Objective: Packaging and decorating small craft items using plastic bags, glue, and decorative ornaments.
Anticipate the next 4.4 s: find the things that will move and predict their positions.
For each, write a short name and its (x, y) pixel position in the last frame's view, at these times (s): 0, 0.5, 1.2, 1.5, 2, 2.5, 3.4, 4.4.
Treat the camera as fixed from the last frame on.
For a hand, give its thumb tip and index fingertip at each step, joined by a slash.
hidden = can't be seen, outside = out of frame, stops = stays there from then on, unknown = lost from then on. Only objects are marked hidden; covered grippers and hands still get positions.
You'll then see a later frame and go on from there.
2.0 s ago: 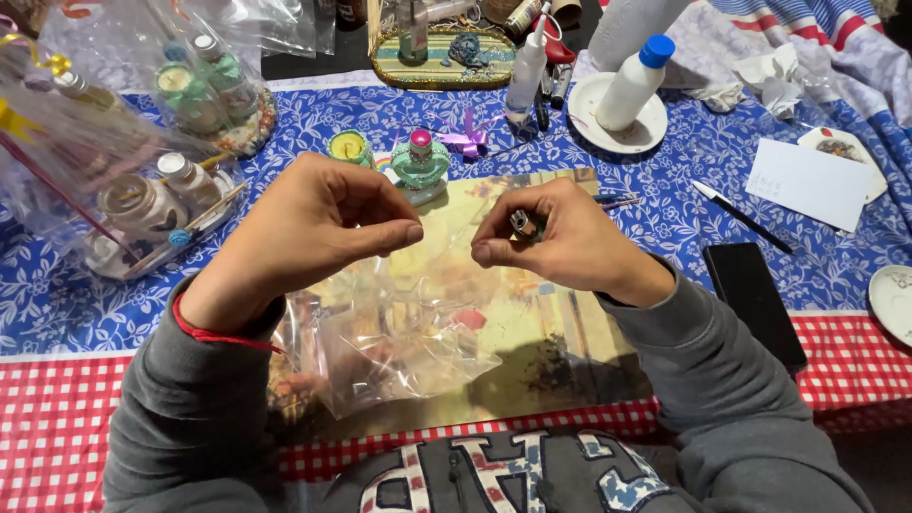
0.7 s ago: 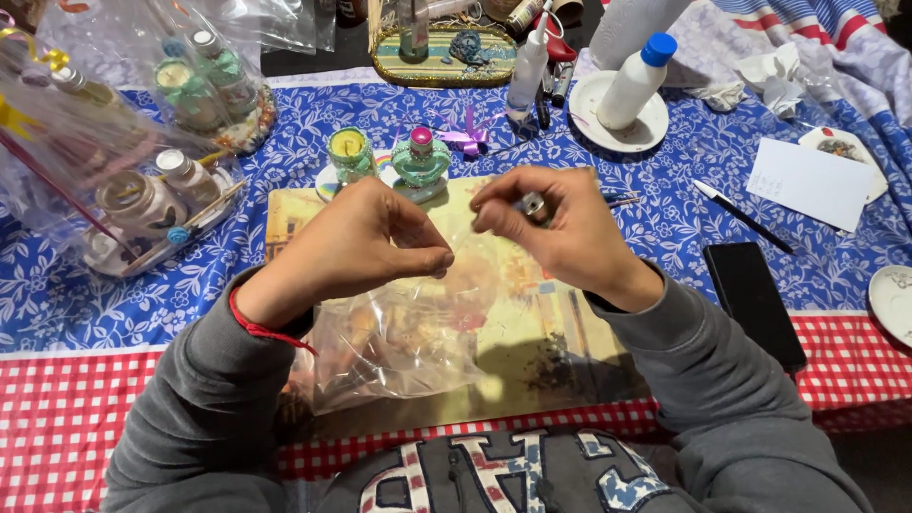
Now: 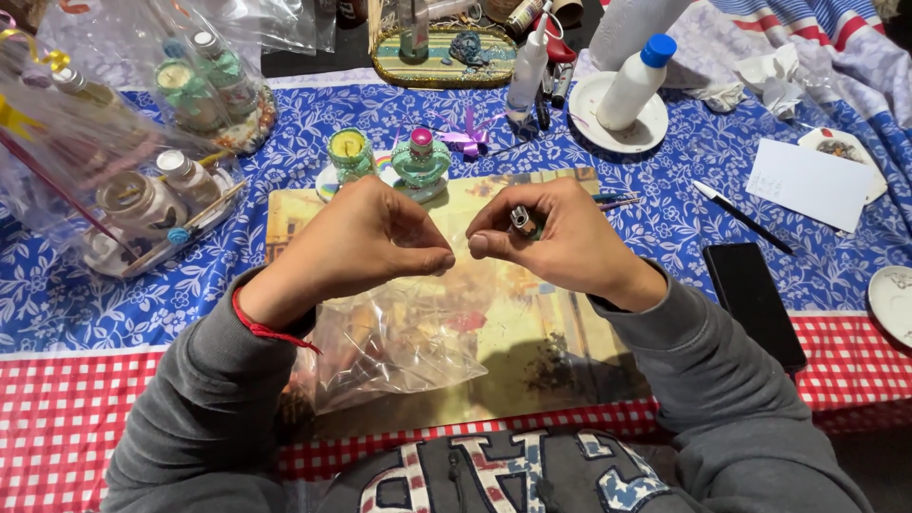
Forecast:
clear plastic bag: (396, 331) (396, 330) (392, 321) (392, 321) (392, 326) (389, 332) (381, 335) (373, 337)
green lighter: (524, 221) (535, 206) (513, 227) (512, 229) (511, 230) (529, 211) (538, 272) (538, 272)
black-handled scissors: hidden hidden hidden hidden hidden hidden (594, 265) (525, 323)
left hand: (444, 263)/(446, 259) (446, 262)/(446, 259) (431, 249)/(431, 246) (431, 252)/(429, 252) (443, 266)/(440, 259) (446, 274)/(440, 268) (441, 289)/(436, 280) (452, 292)/(443, 288)
right hand: (474, 245)/(475, 239) (479, 211)/(477, 209) (467, 257)/(470, 250) (465, 259)/(470, 252) (467, 262)/(471, 255) (477, 232)/(477, 224) (615, 294)/(613, 263) (537, 400)/(515, 321)

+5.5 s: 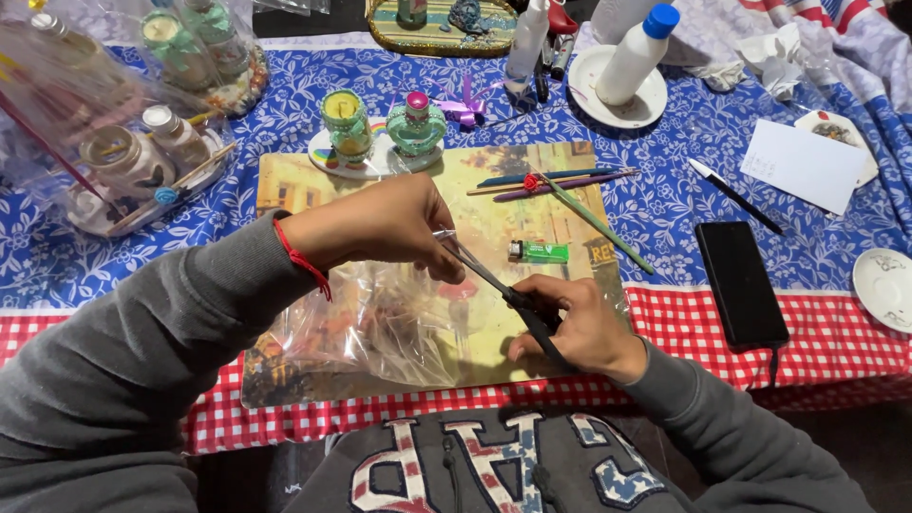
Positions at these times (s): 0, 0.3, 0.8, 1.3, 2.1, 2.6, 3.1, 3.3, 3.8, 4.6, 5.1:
clear plastic bag: (370, 313) (371, 316) (369, 322) (374, 335) (378, 345) (361, 326) (337, 321) (343, 327) (329, 334) (357, 324) (361, 327)
green lighter: (539, 252) (539, 252) (539, 252) (539, 252) (539, 252) (539, 252) (539, 252) (539, 252) (539, 252) (539, 252) (517, 243)
black-handled scissors: (513, 298) (514, 298) (508, 299) (504, 299) (499, 296) (549, 296) (582, 237) (588, 290) stops
left hand: (454, 275)/(441, 270) (455, 279)/(443, 273) (459, 293)/(448, 284) (461, 306)/(459, 298) (473, 319)/(469, 314) (432, 280)/(429, 275) (399, 261)/(388, 254) (398, 269)/(396, 260) (388, 273)/(388, 267) (433, 268)/(432, 262) (452, 294)/(442, 289)
right hand: (508, 352)/(514, 302) (506, 348)/(513, 307) (497, 351)/(506, 301) (491, 354)/(503, 306) (486, 357)/(501, 308) (561, 337)/(576, 282) (601, 277)/(606, 241) (590, 293)/(570, 270) (468, 237)/(448, 234) (571, 238)/(564, 213) (517, 265)/(502, 248)

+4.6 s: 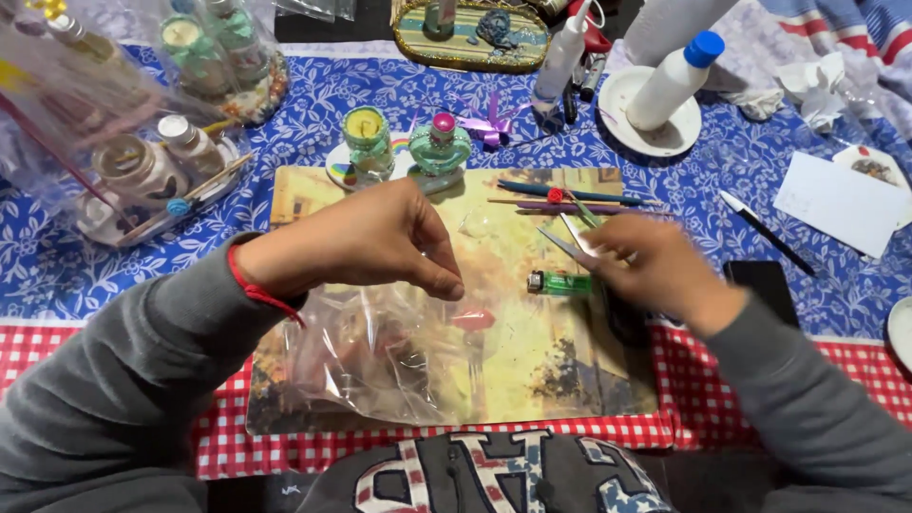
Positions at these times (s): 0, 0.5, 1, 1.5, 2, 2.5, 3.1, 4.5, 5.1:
clear plastic bag: (373, 345) (377, 346) (379, 349) (384, 347) (385, 347) (387, 347) (387, 347) (387, 358) (388, 358)
green lighter: (560, 284) (537, 269) (533, 286) (524, 286) (526, 290) (537, 266) (540, 281) (557, 289) (544, 304)
left hand: (452, 293)/(451, 285) (469, 319)/(459, 311) (470, 323)/(459, 316) (470, 320)/(458, 315) (472, 323)/(462, 316) (473, 321)/(459, 314) (469, 315)/(457, 310) (468, 304)/(467, 310) (470, 302)/(468, 311)
right hand: (590, 263)/(584, 237) (535, 289)/(520, 270) (524, 276)/(513, 278) (510, 276)/(511, 278) (511, 285)/(510, 285) (509, 319)/(503, 290) (506, 323)/(510, 317) (544, 275)/(532, 276) (536, 292)/(529, 288)

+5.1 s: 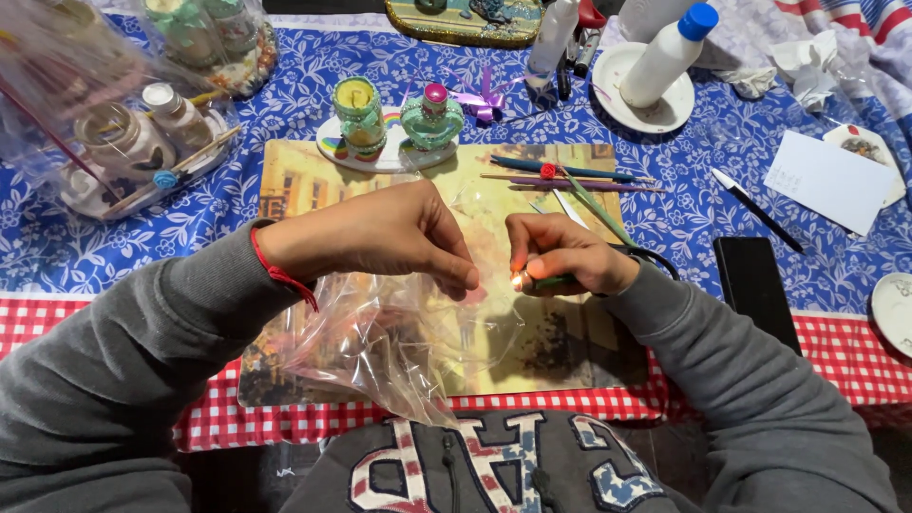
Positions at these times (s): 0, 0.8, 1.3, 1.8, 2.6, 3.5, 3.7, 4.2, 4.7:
clear plastic bag: (388, 335) (388, 335) (389, 331) (387, 331) (406, 273) (484, 184) (452, 233) (446, 317) (442, 295)
green lighter: (544, 282) (544, 293) (540, 269) (523, 239) (555, 240) (564, 246) stops
left hand: (471, 279)/(468, 288) (473, 283)/(470, 290) (470, 280)/(466, 287) (472, 282)/(464, 287) (462, 165)/(466, 163) (320, 276)/(321, 249) (381, 230)/(322, 56) (350, 358)/(413, 301) (404, 174)/(391, 149)
right hand: (536, 271)/(528, 267) (531, 283)/(521, 280) (502, 302)/(508, 301) (485, 271)/(487, 268) (528, 235)/(531, 210) (587, 142)/(601, 122) (541, 192)/(560, 166) (603, 262)/(608, 254) (562, 239)/(585, 226)

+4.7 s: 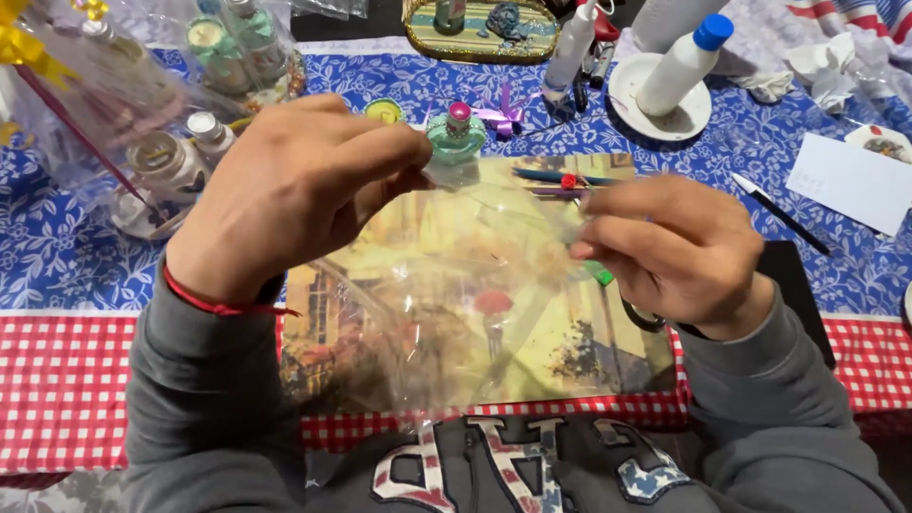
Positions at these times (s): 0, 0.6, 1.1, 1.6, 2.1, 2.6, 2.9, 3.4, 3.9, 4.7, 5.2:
clear plastic bag: (456, 292) (429, 322) (442, 296) (459, 273) (414, 330) (404, 312) (402, 297) (392, 308) (377, 312) (413, 307) (484, 249)
green bottle with pink cap: (456, 134) (456, 134) (456, 134) (456, 134) (456, 134) (489, 109) (519, 118) stops
green jar with yellow candle: (383, 115) (383, 115) (383, 115) (383, 115) (383, 115) (383, 115) (383, 115) (382, 124) (385, 208) stops
left hand: (418, 180)/(406, 157) (511, 211)/(506, 196) (497, 203)/(493, 198) (476, 194)/(457, 165) (380, 288)/(354, 240) (359, 307)/(359, 262) (387, 292)/(376, 252) (374, 303)/(347, 277) (354, 288)/(345, 255) (307, 245)/(334, 179) (318, 84)/(359, 102)
right hand: (568, 237)/(590, 223) (512, 326)/(501, 253) (587, 192)/(546, 185) (563, 186)/(551, 167) (467, 92)/(462, 67) (484, 118)/(487, 88) (495, 118)/(497, 63) (385, 155)/(360, 98) (380, 200)/(344, 146) (592, 331)/(604, 305) (672, 400)/(678, 379)

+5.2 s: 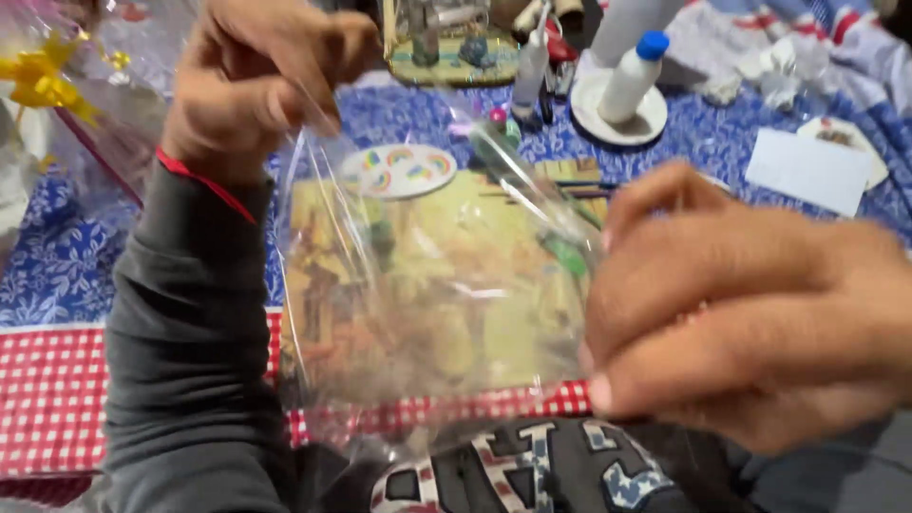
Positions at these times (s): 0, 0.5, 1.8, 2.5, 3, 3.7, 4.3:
clear plastic bag: (435, 271) (399, 291) (402, 356) (417, 338) (373, 327) (372, 311) (381, 337)
white oval rainbow tray: (398, 171) (398, 171) (398, 171) (398, 171) (369, 186) (369, 143) (508, 100)
left hand: (280, 130)/(325, 141) (286, 243)/(300, 209) (428, 330)/(428, 324) (438, 317)/(428, 309) (346, 323)/(337, 298) (361, 307)/(352, 280) (469, 265)/(438, 253)
right hand: (604, 402)/(606, 381) (551, 170)/(529, 113) (488, 270)/(480, 249) (611, 199)/(607, 185) (394, 210)/(366, 152) (408, 193)/(387, 107) (513, 151)/(496, 84)

